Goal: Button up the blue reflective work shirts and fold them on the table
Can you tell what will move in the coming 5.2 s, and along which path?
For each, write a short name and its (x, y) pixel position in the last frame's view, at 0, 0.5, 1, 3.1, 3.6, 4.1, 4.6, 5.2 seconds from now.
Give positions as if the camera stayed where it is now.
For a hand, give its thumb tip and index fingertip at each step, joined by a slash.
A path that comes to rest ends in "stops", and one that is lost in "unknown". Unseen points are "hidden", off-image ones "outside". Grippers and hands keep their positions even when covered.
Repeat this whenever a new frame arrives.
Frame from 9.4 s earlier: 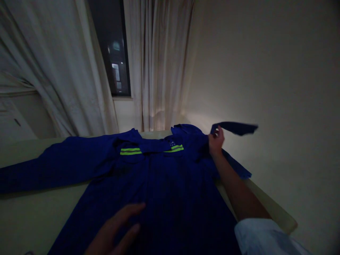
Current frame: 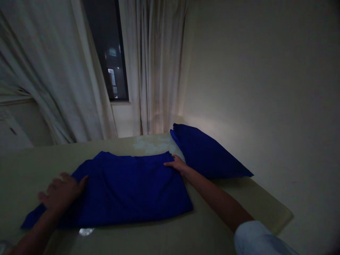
blue reflective work shirt: (127, 190) (134, 166) (149, 210) (146, 199) (148, 198) (146, 196) (145, 196) (145, 200)
left hand: (86, 174)/(67, 176) (91, 161)/(88, 158) unknown

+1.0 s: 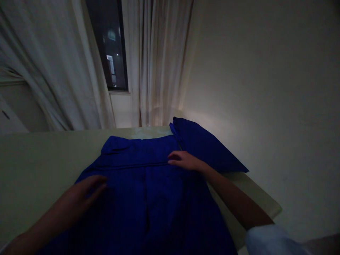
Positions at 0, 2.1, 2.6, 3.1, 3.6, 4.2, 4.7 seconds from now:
blue reflective work shirt: (146, 198) (143, 188) (145, 187) (143, 185) (143, 185) (142, 188) (142, 182)
right hand: (171, 162)/(169, 158) (216, 152)/(218, 151) (158, 155)/(159, 147) unknown

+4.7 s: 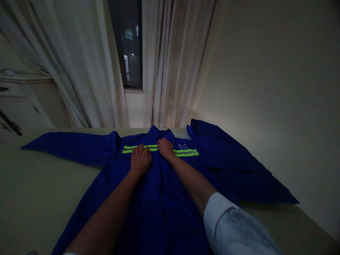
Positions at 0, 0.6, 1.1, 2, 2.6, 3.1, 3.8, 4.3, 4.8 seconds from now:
blue reflective work shirt: (158, 195) (160, 203) (160, 199) (160, 201) (160, 200) (160, 201) (162, 217) (163, 217) (165, 210)
left hand: (150, 152)/(150, 148) (155, 153)/(156, 147) (156, 153)/(157, 148) (157, 153)/(158, 146) (157, 153)/(158, 147) (157, 153)/(158, 147) (161, 151)/(158, 145) (162, 157)/(162, 155) (167, 171)/(162, 160)
right hand: (157, 143)/(159, 144) (160, 147)/(160, 146) (159, 146)/(159, 145) (159, 146)/(158, 144) (158, 146)/(155, 145) (159, 146)/(157, 145) (161, 200)/(157, 198) outside outside

